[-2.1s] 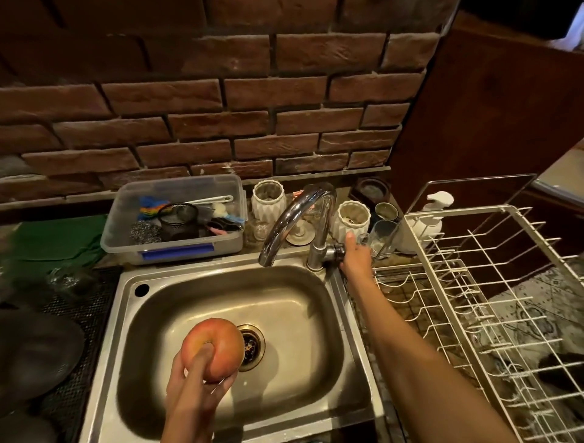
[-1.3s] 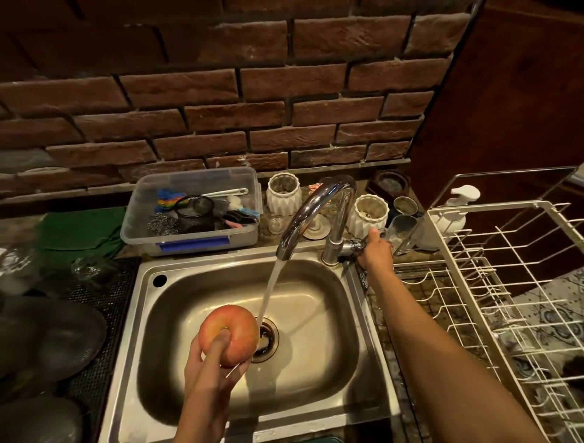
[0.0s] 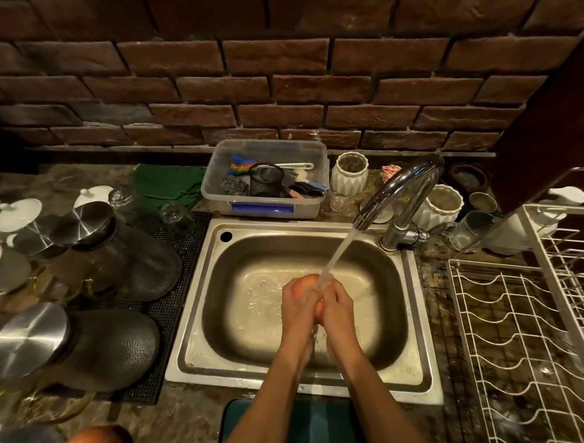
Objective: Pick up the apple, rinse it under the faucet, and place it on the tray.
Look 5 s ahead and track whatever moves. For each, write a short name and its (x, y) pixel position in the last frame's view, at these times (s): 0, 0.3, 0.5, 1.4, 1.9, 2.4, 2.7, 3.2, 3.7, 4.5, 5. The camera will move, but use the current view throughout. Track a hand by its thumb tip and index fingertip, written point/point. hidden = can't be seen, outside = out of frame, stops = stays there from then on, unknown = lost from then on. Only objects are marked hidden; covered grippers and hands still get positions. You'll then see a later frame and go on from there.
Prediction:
red-orange apple: (310, 297) (312, 299) (314, 301) (317, 298) (313, 300) (307, 306) (305, 311) (297, 311) (305, 312) (310, 313) (305, 316)
left hand: (322, 285)/(309, 276) (302, 282)/(310, 281) (307, 289)/(315, 290) (304, 281)/(305, 276) (305, 284)/(309, 278) (303, 285)/(305, 291) (285, 298)/(300, 300) (291, 297)/(296, 291) (305, 300)/(305, 293) (310, 300)/(306, 286) (301, 297)/(304, 293)
right hand: (324, 281)/(312, 278) (322, 287)/(311, 281) (320, 290)/(316, 282) (319, 281)/(319, 274) (320, 285)/(313, 276) (318, 287)/(304, 292) (303, 303)/(304, 293) (304, 295)/(294, 295) (314, 295)/(301, 299) (324, 295)/(310, 294) (316, 295)/(310, 302)

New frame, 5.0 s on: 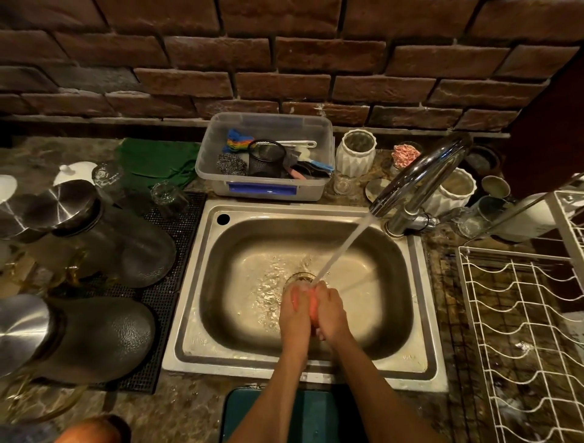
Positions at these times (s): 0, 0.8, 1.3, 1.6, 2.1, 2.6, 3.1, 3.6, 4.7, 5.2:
red-orange apple: (308, 303) (311, 301) (307, 297) (305, 297) (309, 295) (317, 295) (314, 292) (318, 294) (312, 291) (311, 290)
left hand: (305, 284)/(308, 280) (313, 280)/(312, 278) (287, 285)/(304, 287) (285, 285)/(301, 286) (296, 274)/(301, 277) (303, 275)/(310, 273) (297, 281)/(307, 283) (305, 270)/(318, 273) (292, 278)/(307, 282) (321, 271)/(306, 275)
right hand: (320, 282)/(313, 289) (322, 277)/(317, 289) (322, 280)/(311, 281) (322, 290)/(312, 281) (329, 280)/(315, 279) (339, 281)/(325, 282) (308, 283)/(320, 272) (344, 276)/(327, 282) (317, 275)/(320, 273) (325, 278)/(310, 279)

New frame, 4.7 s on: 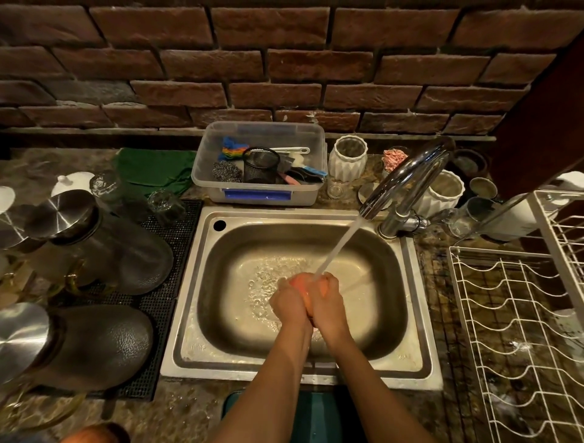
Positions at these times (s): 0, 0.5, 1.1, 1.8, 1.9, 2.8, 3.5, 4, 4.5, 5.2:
red-orange apple: (308, 293) (306, 293) (305, 296) (301, 322) (296, 334) (266, 436) (269, 427) stops
red-orange apple: (90, 435) (90, 435) (90, 435) (90, 435) (90, 435) (90, 435) (90, 435) (111, 432) (159, 403) (320, 265)
left hand: (288, 281)/(302, 285) (316, 274)/(301, 278) (290, 281)/(299, 279) (306, 350)/(287, 307) (300, 375)/(285, 325) outside/(238, 439) outside outside outside/(107, 407) (343, 301)/(315, 245)
right hand: (312, 278)/(315, 276) (320, 280)/(306, 282) (318, 276)/(312, 287) (302, 335)/(305, 314) (293, 364)/(299, 322) outside/(265, 430) outside/(266, 419) outside/(264, 426) outside/(291, 393) (325, 268)/(328, 249)

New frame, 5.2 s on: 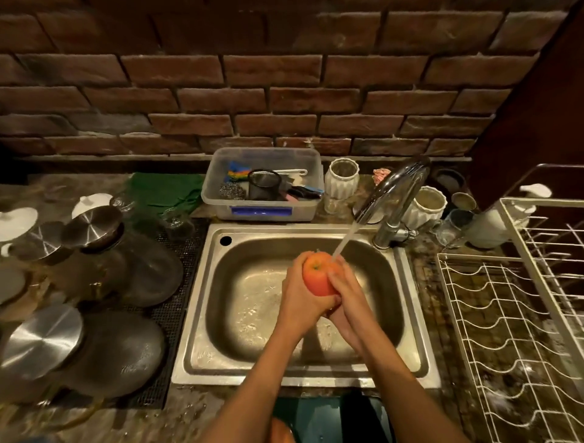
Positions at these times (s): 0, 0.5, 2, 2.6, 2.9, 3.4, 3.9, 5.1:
red-orange apple: (321, 273) (322, 278) (322, 286) (321, 292) (315, 293) (313, 287) (315, 289) (321, 299)
left hand: (344, 300)/(317, 251) (331, 267)/(320, 257) (314, 263)/(319, 275) (300, 270)/(314, 268) (296, 280)/(312, 278) (301, 275)/(310, 273) (318, 276)/(320, 275) (308, 279)/(317, 281)
right hand: (327, 271)/(328, 256) (335, 267)/(320, 267) (333, 268)/(323, 261) (333, 275)/(315, 282) (327, 279)/(319, 267) (318, 265)/(310, 272) (325, 269)/(320, 277) (331, 277)/(324, 270)

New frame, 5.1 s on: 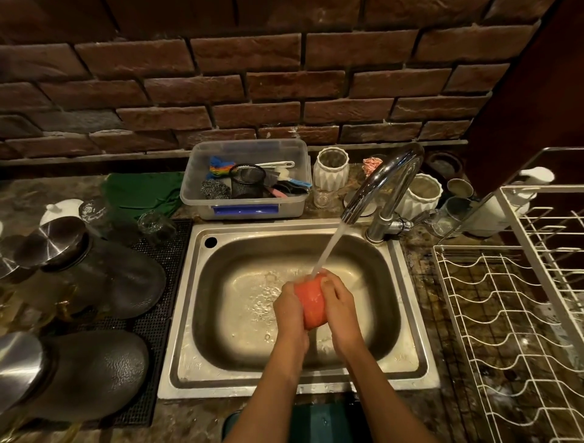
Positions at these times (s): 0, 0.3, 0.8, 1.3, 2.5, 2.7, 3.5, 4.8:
red-orange apple: (312, 301) (317, 295) (308, 290) (308, 292) (311, 291) (314, 290) (313, 309) outside
left hand: (297, 281)/(308, 282) (299, 282)/(297, 268) (286, 281)/(299, 283) (287, 278)/(295, 268) (295, 274)/(300, 270) (302, 279)/(296, 262) (303, 296)/(304, 285) outside
right hand: (321, 279)/(314, 270) (328, 272)/(314, 272) (307, 278)/(307, 266) (324, 282)/(312, 275) (315, 274)/(304, 286) (324, 277)/(308, 280) (302, 309)/(312, 288) outside

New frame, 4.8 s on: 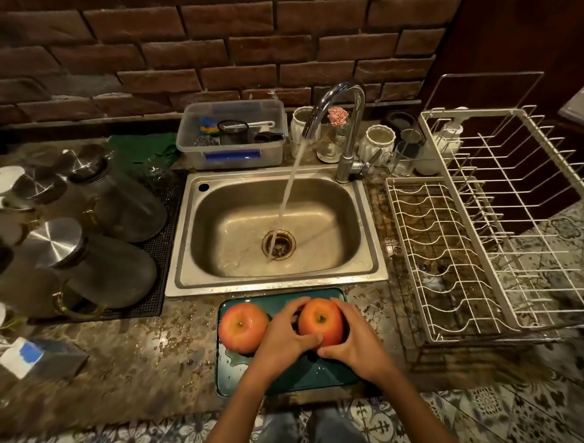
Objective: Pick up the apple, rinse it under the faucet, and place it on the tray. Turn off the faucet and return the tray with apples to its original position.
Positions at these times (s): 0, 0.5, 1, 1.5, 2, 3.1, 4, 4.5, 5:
left hand: (325, 339)/(315, 300) (316, 334)/(308, 303) (284, 279)/(283, 262) (218, 286)/(215, 276) (220, 289)/(219, 283) (220, 288)/(218, 280) (219, 288)/(217, 281) (211, 292)/(205, 282) (230, 313)/(216, 318)
right hand: (315, 354)/(327, 300) (317, 357)/(328, 297) (351, 242)/(350, 233) (356, 209)/(355, 204) (386, 156)/(374, 164) (379, 144)/(370, 158) (371, 145)/(365, 158) (360, 189)/(354, 193) (331, 295)/(344, 299)

